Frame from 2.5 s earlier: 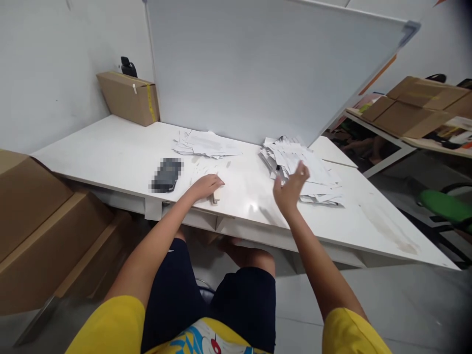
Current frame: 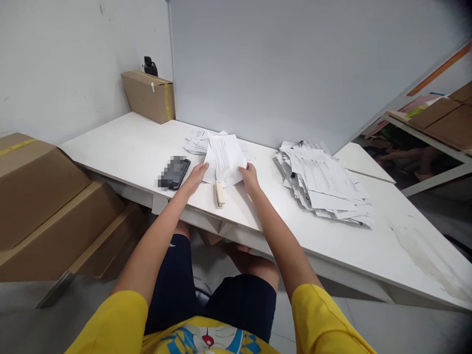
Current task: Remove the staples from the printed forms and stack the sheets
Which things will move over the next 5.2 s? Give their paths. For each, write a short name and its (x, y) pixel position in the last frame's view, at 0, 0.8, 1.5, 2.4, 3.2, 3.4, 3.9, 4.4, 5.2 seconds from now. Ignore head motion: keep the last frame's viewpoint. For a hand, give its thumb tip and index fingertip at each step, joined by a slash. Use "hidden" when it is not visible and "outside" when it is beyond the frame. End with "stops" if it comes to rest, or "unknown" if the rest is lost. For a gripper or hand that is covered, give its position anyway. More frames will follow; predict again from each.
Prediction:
set of printed forms: (225, 159) (228, 153) (236, 145) (238, 146) (244, 154) (263, 173) (261, 239) (262, 234) (258, 224)
left hand: (211, 162)/(215, 162) (217, 154)/(218, 152) (224, 156)/(218, 147) (223, 149)/(223, 145) (220, 149)/(229, 149) (225, 172)/(231, 170) (228, 185)/(221, 195) (230, 185)/(222, 195) (227, 189)/(226, 189)
right hand: (239, 167)/(241, 162) (242, 164)/(243, 162) (248, 162)/(252, 154) (248, 158)/(249, 157) (252, 166)/(256, 164) (267, 186)/(275, 192) (255, 245)/(258, 243) (253, 237)/(255, 232) (253, 234)/(257, 228)

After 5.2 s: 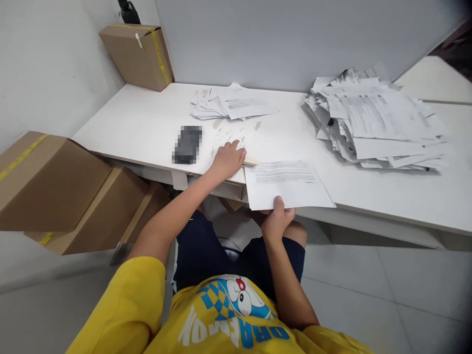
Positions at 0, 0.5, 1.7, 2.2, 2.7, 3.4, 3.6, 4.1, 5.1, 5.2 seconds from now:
set of printed forms: (288, 185) hidden (299, 186) (312, 191) (329, 192) (329, 191) (323, 191) (422, 133) (370, 120) (370, 120)
left hand: (245, 152)/(244, 153) (243, 150)/(244, 146) (169, 152)/(180, 153) (171, 149)/(182, 153) (171, 152)/(182, 154) (174, 151)/(182, 150) (173, 150)/(180, 151) (173, 142)/(171, 133) (175, 149)/(173, 140) (174, 147)/(174, 142)

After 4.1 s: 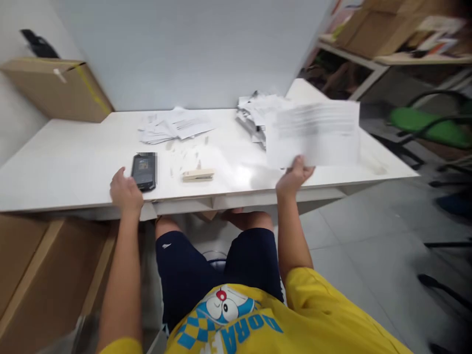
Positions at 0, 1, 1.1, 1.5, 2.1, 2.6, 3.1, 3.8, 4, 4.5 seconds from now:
set of printed forms: (313, 134) (285, 128) stops
left hand: (134, 176)/(130, 167) (138, 181)/(134, 173) (136, 180)/(135, 174) (133, 171)/(141, 178) (135, 176)/(139, 178) (136, 176)/(141, 178) (137, 177)/(142, 179) (138, 176)/(143, 177) stops
right hand: (306, 155)/(303, 156) (197, 140)/(196, 131) (191, 146)/(189, 135) (200, 143)/(194, 141) stops

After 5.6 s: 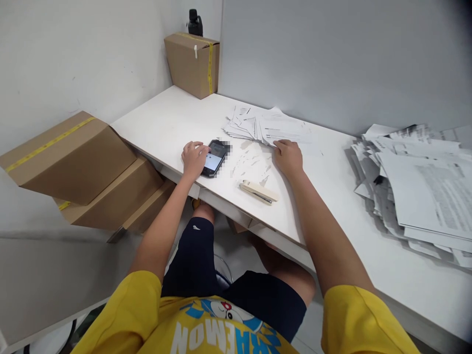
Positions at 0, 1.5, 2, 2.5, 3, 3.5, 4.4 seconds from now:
black smartphone: (215, 157) (215, 157) (215, 157) (215, 157) (215, 153) (203, 145) (207, 143)
set of printed forms: (284, 128) (284, 128) (284, 128) (284, 128) (284, 128) (289, 127) (286, 256)
left hand: (204, 149)/(211, 152) (207, 149)/(210, 145) (207, 149)/(212, 143) (207, 149)/(211, 142) (215, 160)/(211, 147) (200, 147)/(199, 140) (269, 238)/(267, 230)
right hand: (276, 149)/(270, 144) (278, 148)/(270, 143) (278, 148)/(271, 142) (277, 148)/(271, 142) (276, 147)/(270, 142) (277, 144)/(270, 139) (335, 307)/(321, 278)

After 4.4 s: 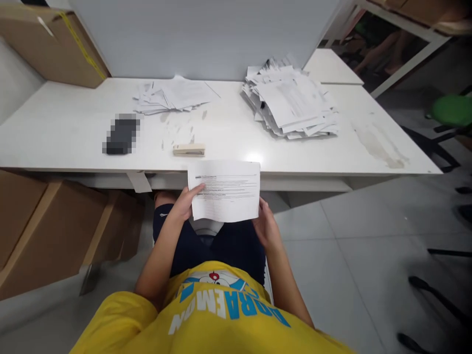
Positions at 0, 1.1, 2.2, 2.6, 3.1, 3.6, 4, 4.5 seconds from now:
set of printed forms: (224, 190) (231, 199) (235, 176) (240, 175) (234, 175) (231, 176) (229, 175) (227, 172)
left hand: (207, 185)/(208, 182) (208, 195)/(211, 196) (199, 152)/(203, 144) (200, 152)/(202, 145) (200, 152)/(202, 142) (200, 152)/(206, 144) (201, 153)/(207, 145) (201, 154)/(207, 149)
right hand: (264, 202)/(255, 193) (259, 207)/(260, 199) (260, 185)/(262, 174) (264, 186)/(267, 176) (262, 185)/(264, 174) stops

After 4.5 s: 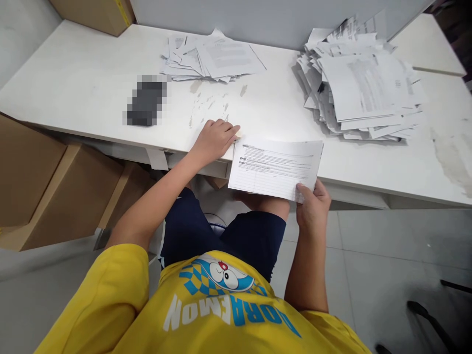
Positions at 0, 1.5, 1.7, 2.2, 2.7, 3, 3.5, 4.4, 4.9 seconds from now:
cream stapler: (224, 136) (225, 135) (225, 135) (222, 132) (220, 132) (220, 132) (218, 138) (216, 143) (215, 133)
set of printed forms: (276, 168) (273, 167) (277, 166) (330, 130) (386, 72) (370, 91) stops
set of printed forms: (232, 57) (232, 57) (232, 57) (232, 57) (232, 57) (232, 57) (232, 57) (232, 59) (275, 185)
left hand: (233, 136)/(240, 130) (228, 137)/(241, 124) (225, 137)/(240, 124) (224, 136)/(237, 123) (221, 134)/(235, 122) (221, 137)/(234, 123) (225, 144)/(238, 130) (227, 144)/(236, 130) (254, 188)/(258, 186)
right hand: (296, 183)/(301, 172) (297, 185)/(301, 175) (299, 185)/(304, 175) (333, 168)/(347, 156) (374, 98)/(391, 99) (342, 101)/(372, 91) (226, 94)/(222, 87) (249, 67)/(244, 53) (254, 209)/(248, 208)

